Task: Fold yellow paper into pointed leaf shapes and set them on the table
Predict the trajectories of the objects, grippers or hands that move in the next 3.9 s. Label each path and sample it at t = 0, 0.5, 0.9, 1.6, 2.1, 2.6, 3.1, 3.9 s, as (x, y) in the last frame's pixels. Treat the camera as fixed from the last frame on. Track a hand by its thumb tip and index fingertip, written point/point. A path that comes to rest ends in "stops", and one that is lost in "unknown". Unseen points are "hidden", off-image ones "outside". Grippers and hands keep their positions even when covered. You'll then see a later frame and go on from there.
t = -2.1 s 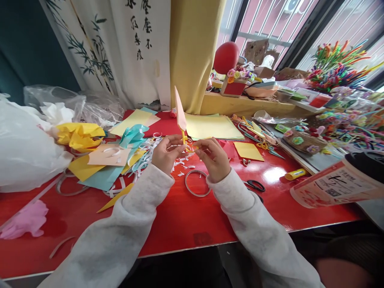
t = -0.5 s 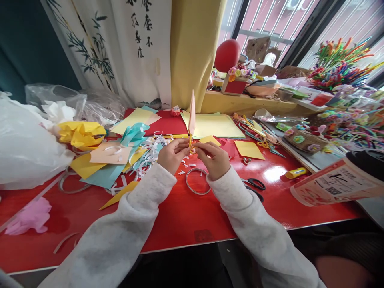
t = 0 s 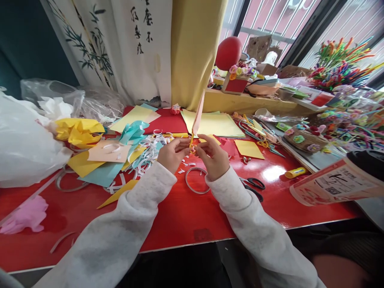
pink paper leaf with yellow stem: (197, 121) (201, 125) (192, 125) (193, 130) (182, 119) (200, 128) (200, 122) (194, 124)
left hand: (194, 149)/(192, 141) (193, 150)/(193, 144) (187, 149)/(186, 146) (187, 153)/(187, 156) (194, 148)/(191, 149) (190, 151)/(188, 149) (191, 147)/(189, 145) (196, 155)/(197, 148)
right hand: (197, 149)/(198, 138) (194, 149)/(199, 146) (194, 148)/(193, 145) (186, 155)/(187, 149) (196, 148)/(192, 144) (191, 150)/(190, 147) (195, 147)/(191, 142) (193, 151)/(192, 151)

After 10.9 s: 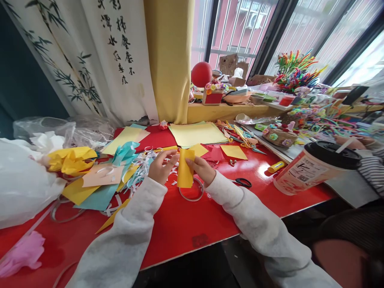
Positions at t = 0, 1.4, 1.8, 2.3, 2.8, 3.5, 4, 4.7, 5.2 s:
yellow square paper sheet: (186, 168) (185, 172) (186, 169) (189, 164) (188, 166) (190, 186) (187, 180) (195, 169) (189, 157)
left hand: (178, 157)/(179, 154) (180, 157)/(177, 158) (184, 161)/(182, 161) (190, 171)/(188, 170) (190, 171)/(188, 169) (188, 169)/(184, 171) (188, 170)/(187, 172) (191, 169)/(190, 170) (188, 164)/(186, 168)
right hand: (186, 159)/(184, 161) (184, 163)/(185, 167) (186, 160)/(189, 166) (190, 155)/(191, 160) (190, 157)/(190, 160) (184, 164)/(186, 164) (186, 160)/(189, 163) (198, 149)/(197, 153) (191, 154)/(190, 158)

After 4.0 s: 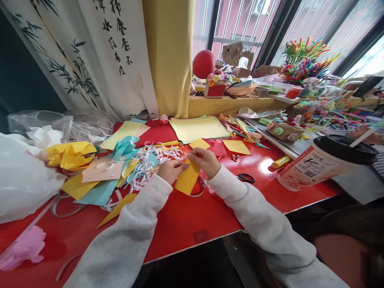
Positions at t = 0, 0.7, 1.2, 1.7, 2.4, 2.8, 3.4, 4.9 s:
yellow square paper sheet: (188, 176) (196, 164) (190, 152) (182, 152) (181, 158) (181, 153) (181, 147) (193, 170)
left hand: (189, 165)/(188, 168) (192, 164)/(191, 166) (188, 159)/(187, 163) (184, 158)/(179, 164) (178, 153)/(177, 155) unknown
right hand: (187, 155)/(190, 158) (199, 144)/(199, 148) (192, 149)/(191, 153) (183, 161)/(187, 164) (184, 162)/(187, 165) (185, 158)/(188, 161) (185, 160)/(189, 161) (193, 150)/(198, 154)

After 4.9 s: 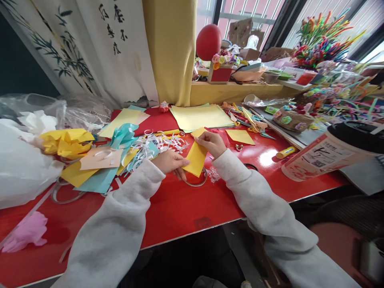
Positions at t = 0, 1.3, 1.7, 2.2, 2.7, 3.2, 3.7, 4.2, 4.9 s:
yellow square paper sheet: (196, 158) (186, 136) (185, 142) (183, 148) (186, 149) (188, 157) (190, 161) (192, 162) (193, 166)
left hand: (194, 163)/(187, 171) (174, 136)/(173, 130) (181, 143)/(183, 137) (180, 139)/(177, 141) (181, 146)/(182, 137) (183, 144)/(182, 134) (183, 144)/(185, 137) (188, 148)/(189, 141) (191, 152)/(192, 152)
right hand: (195, 138)/(201, 143) (195, 138)/(196, 139) (194, 136)/(191, 142) (188, 145)/(191, 149) (182, 154)/(193, 153) (193, 142)/(190, 142) (195, 141)/(192, 140) (195, 140)/(193, 142) (192, 145)/(192, 146)

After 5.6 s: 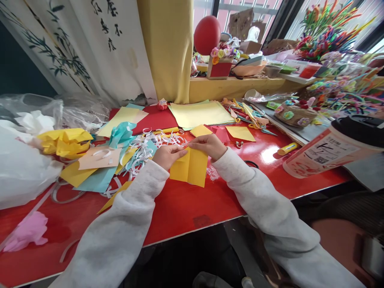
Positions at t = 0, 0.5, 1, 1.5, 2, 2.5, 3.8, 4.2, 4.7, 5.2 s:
yellow square paper sheet: (190, 166) (190, 167) (191, 167) (185, 158) (182, 159) (183, 161) (185, 167) (185, 166) (182, 157) (179, 150)
left hand: (189, 152)/(187, 153) (189, 156)/(185, 159) (188, 155)/(188, 153) (185, 143)/(183, 144) (183, 141)/(181, 143) (184, 146)/(182, 149) (184, 145)/(182, 148) (183, 141)/(181, 146) (184, 146)/(178, 146) (177, 138)/(174, 133)
right hand: (188, 145)/(187, 146) (189, 145)/(188, 146) (188, 147)/(186, 145) (190, 142)/(186, 134) (186, 144)/(180, 135) (185, 149)/(181, 146) (182, 154)/(189, 156) (185, 151)/(192, 154) (187, 144)/(188, 149) (190, 140)/(192, 141)

